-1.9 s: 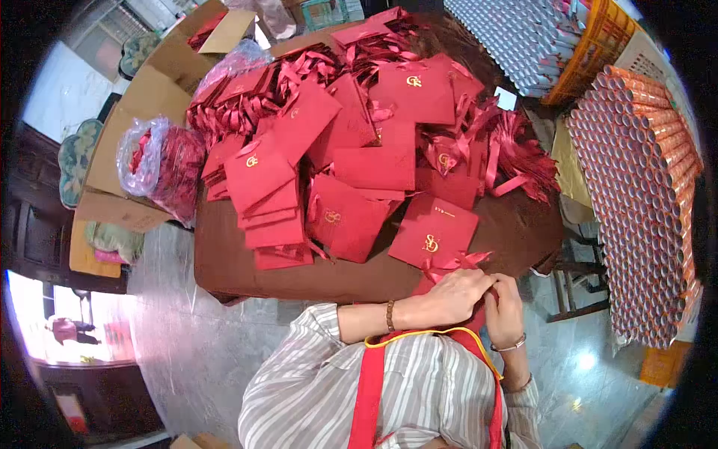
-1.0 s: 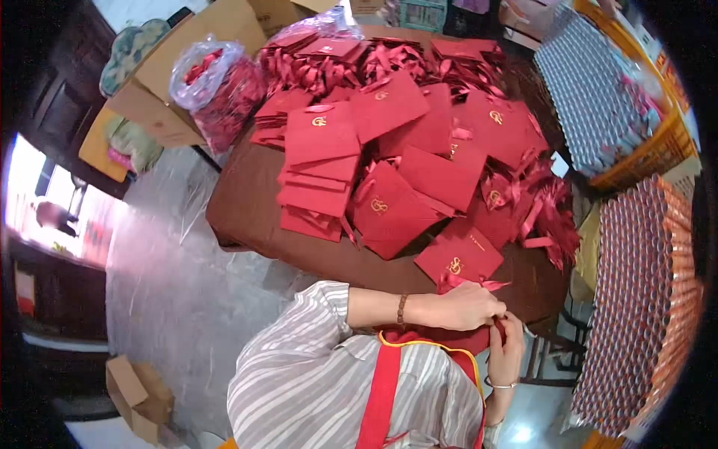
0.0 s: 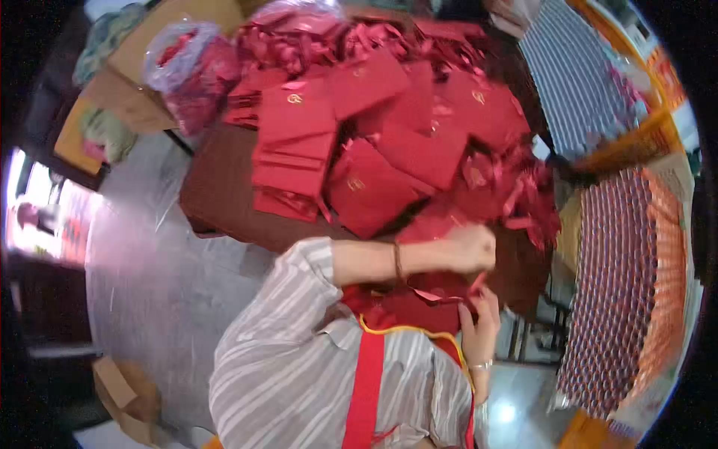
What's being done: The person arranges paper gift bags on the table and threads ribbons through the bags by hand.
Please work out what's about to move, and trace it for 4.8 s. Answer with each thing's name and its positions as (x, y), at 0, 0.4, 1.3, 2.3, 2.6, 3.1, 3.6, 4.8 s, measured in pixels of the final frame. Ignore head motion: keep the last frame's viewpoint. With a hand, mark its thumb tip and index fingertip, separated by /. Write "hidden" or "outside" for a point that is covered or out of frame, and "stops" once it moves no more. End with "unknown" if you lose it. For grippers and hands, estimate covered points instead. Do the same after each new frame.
red gift bag with ribbon handles: (429, 305) (431, 299) (427, 297) (437, 280) (333, 207) (222, 184) (237, 182) (234, 180)
red satin ribbon: (462, 295) (483, 290) (476, 296) (476, 274) (360, 189) (219, 158) (241, 152) (232, 152)
stack of red bags without handles: (249, 97) (249, 97) (249, 97) (249, 97) (249, 97) (249, 97) (249, 97) (235, 93)
left hand: (489, 261)/(484, 260) (508, 224)/(511, 228) (464, 262)/(444, 256) (441, 261)/(454, 236) (305, 181)/(302, 152) (203, 167)/(205, 163) (221, 137)/(215, 132) (224, 98)/(226, 91)
right hand: (464, 304)/(470, 297) (469, 306)/(477, 300) (464, 306)/(475, 300) (481, 278)/(482, 276) (446, 260)/(445, 249) (423, 264)/(424, 254) (422, 257)/(422, 250) (430, 252)/(434, 250)

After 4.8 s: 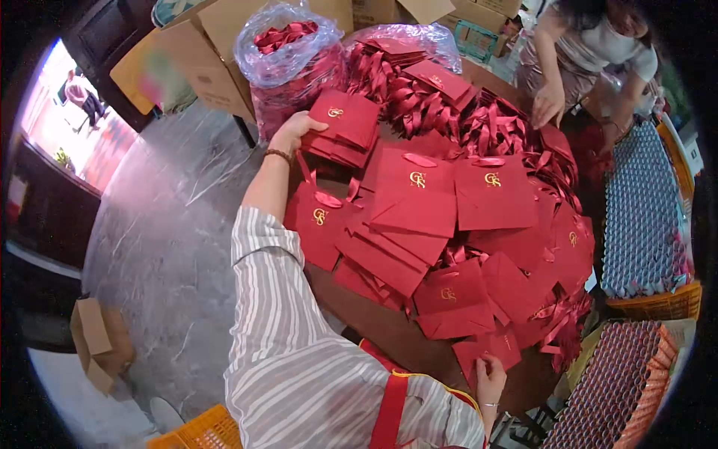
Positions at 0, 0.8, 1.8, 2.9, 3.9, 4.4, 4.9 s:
red gift bag with ribbon handles: (315, 226) (315, 226) (315, 226) (315, 226) (312, 200) (301, 193) (306, 201)
red satin ribbon: (329, 199) (329, 199) (329, 199) (329, 199) (320, 174) stops
stack of red bags without handles: (342, 127) (399, 87) (510, 327) (510, 317) (519, 340) (528, 347) (539, 349)
red gift bag with ribbon handles: (415, 192) (415, 192) (415, 192) (467, 230) (462, 233) stops
left hand: (328, 126)/(331, 117) (352, 120)/(359, 90) (478, 311)/(480, 299) (471, 214)/(478, 196) (320, 215)/(310, 188) (394, 149)/(381, 146) (357, 215)/(346, 189)
right hand: (477, 363)/(480, 359) (485, 337)/(493, 318) (525, 356)/(523, 336) (522, 346)/(518, 322) (527, 372)/(523, 345) (533, 381)/(530, 353) (537, 388)/(539, 365)

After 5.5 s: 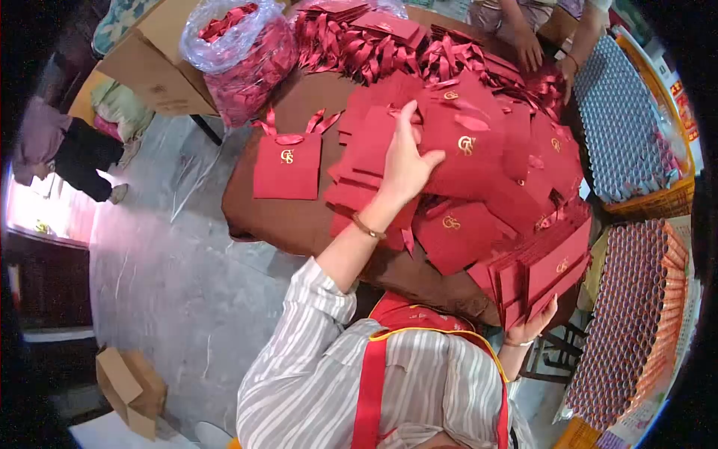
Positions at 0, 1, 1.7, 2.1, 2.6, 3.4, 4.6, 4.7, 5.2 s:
stack of red bags without handles: (541, 267) (445, 136) (475, 201) (468, 213) (467, 240) (503, 220) (538, 261) (542, 264) (550, 295)
red gift bag with ribbon handles: (462, 155) hidden (443, 109) stops
stack of red bags with ribbons: (368, 163) (373, 167) (390, 189) (388, 208) (395, 230) (318, 170) (293, 150) stops
stack of red bags with ribbons: (368, 219) (368, 219) (368, 219) (368, 219) (368, 219) (368, 219) (368, 219) (390, 198) (385, 180)
left hand: (438, 153)/(406, 104) (367, 138)/(351, 120) (363, 188)/(346, 164) (382, 237)/(357, 203) (396, 271)/(353, 231) (285, 177)/(268, 135) (366, 219)/(365, 172) (378, 259)/(404, 215) (374, 230)/(388, 190)
right hand: (555, 300)/(547, 275) (479, 150)/(464, 138) (495, 220)/(474, 199) (492, 237)/(475, 217) (491, 254)/(472, 232) (512, 247)/(491, 216) (556, 290)/(549, 265) (559, 294)/(552, 269) (560, 316)/(556, 299)

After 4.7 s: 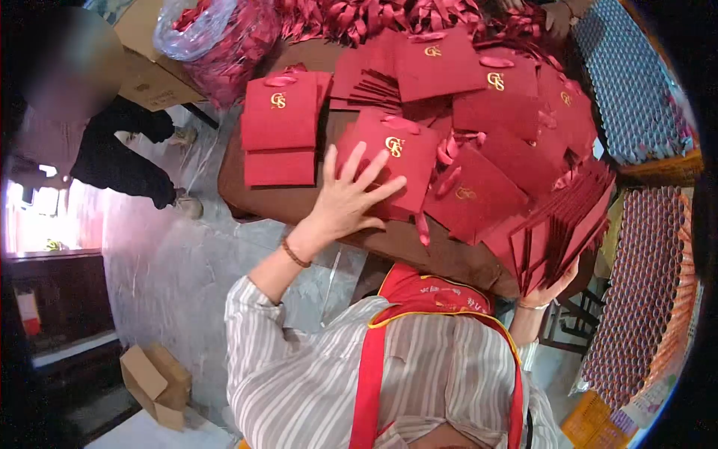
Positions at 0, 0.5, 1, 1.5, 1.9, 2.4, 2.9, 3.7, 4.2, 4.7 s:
stack of red bags without handles: (558, 230) (568, 262) (570, 269) (568, 272) (552, 268) (566, 290) (567, 307) (535, 272) (510, 287) (511, 290)
stack of red bags with ribbons: (387, 163) (378, 143) (373, 179) stops
small bunch of red gift bags: (476, 199) (476, 199) (469, 200) (400, 195) (384, 143) (378, 142) stops
flat red bag with gold logo: (501, 239) (501, 239) (501, 239) (501, 239) (501, 239) (501, 239) (552, 275) (535, 221) (538, 256) (531, 270)
left hand: (380, 229)/(402, 180) (373, 198)/(384, 154) (489, 237)/(483, 200) (400, 233)/(416, 214) (369, 147)/(380, 147) (504, 277)/(530, 257) (537, 287)/(555, 279) (551, 236)/(556, 214) (547, 267)/(551, 263) (524, 259)/(536, 263)
right hand: (576, 263)/(569, 236) (577, 286)/(573, 267) (578, 294)/(573, 272) (577, 292)/(570, 278) (566, 286)/(557, 268) (572, 310)/(570, 291) (570, 330)/(572, 310) (544, 281)/(544, 267) (537, 282)/(540, 270) (536, 292)/(537, 282)

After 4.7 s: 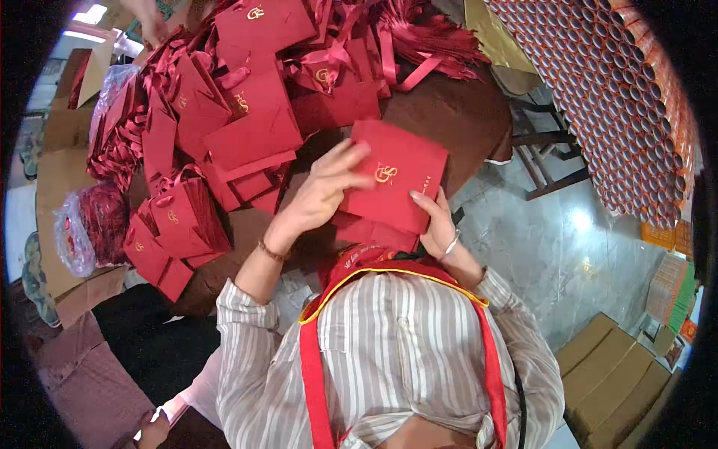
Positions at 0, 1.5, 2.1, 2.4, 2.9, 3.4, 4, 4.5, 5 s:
stack of red bags without handles: (381, 219) (373, 156) (371, 146) (363, 120) (401, 143) stops
flat red bag with gold logo: (393, 176) (381, 180) (376, 168) (390, 172) (438, 201) (444, 217) (447, 215) (447, 220) (439, 212)
red satin ribbon: hidden hidden hidden hidden hidden hidden (397, 15) (409, 51) (427, 78)
left hand: (347, 188)/(369, 177) (365, 187)/(329, 154) (340, 163)/(311, 137) (344, 153)/(333, 120) (432, 176)/(442, 149) (461, 165)/(473, 152) (389, 38)/(398, 12) (409, 65)/(415, 44) (408, 110)/(412, 100)
right hand: (418, 193)/(420, 177) (397, 164)/(425, 127) (396, 147)/(424, 107) (412, 165)/(431, 121) (469, 191)/(484, 166) (465, 188)/(476, 170) (459, 184)/(480, 164) (462, 188)/(469, 164) (456, 184)/(459, 173)

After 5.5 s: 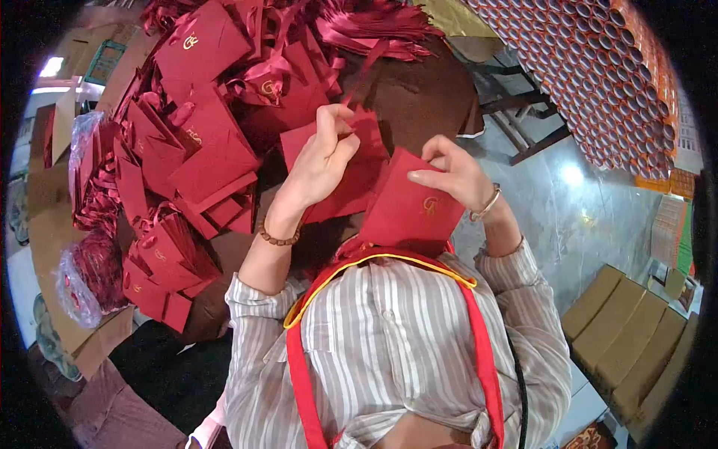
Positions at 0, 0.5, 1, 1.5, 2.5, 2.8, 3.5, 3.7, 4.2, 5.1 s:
flat red bag with gold logo: (415, 205) (411, 205) (405, 207) (401, 211) (413, 209) (413, 210) (411, 213) (412, 216) (411, 220) (410, 214)
red satin ribbon: (358, 84) (362, 99) (361, 105) (379, 103) (386, 117) (387, 117) (387, 122) (388, 121) (370, 126) (387, 121)
left hand: (352, 131)/(353, 119) (367, 158)/(370, 136) (378, 165)/(381, 156) (389, 163)/(390, 155) (389, 176)/(393, 170) (389, 178)/(391, 175) (389, 180)/(386, 173) (386, 180)/(386, 173) (389, 190)/(392, 181) (383, 180)/(378, 176)
right hand: (417, 176)/(412, 163) (412, 173)/(414, 169) (403, 177)/(402, 172) (404, 182)/(400, 178) (409, 178)/(403, 172) (410, 179)/(402, 173) (407, 186)/(397, 179) (407, 186)/(399, 178) stops

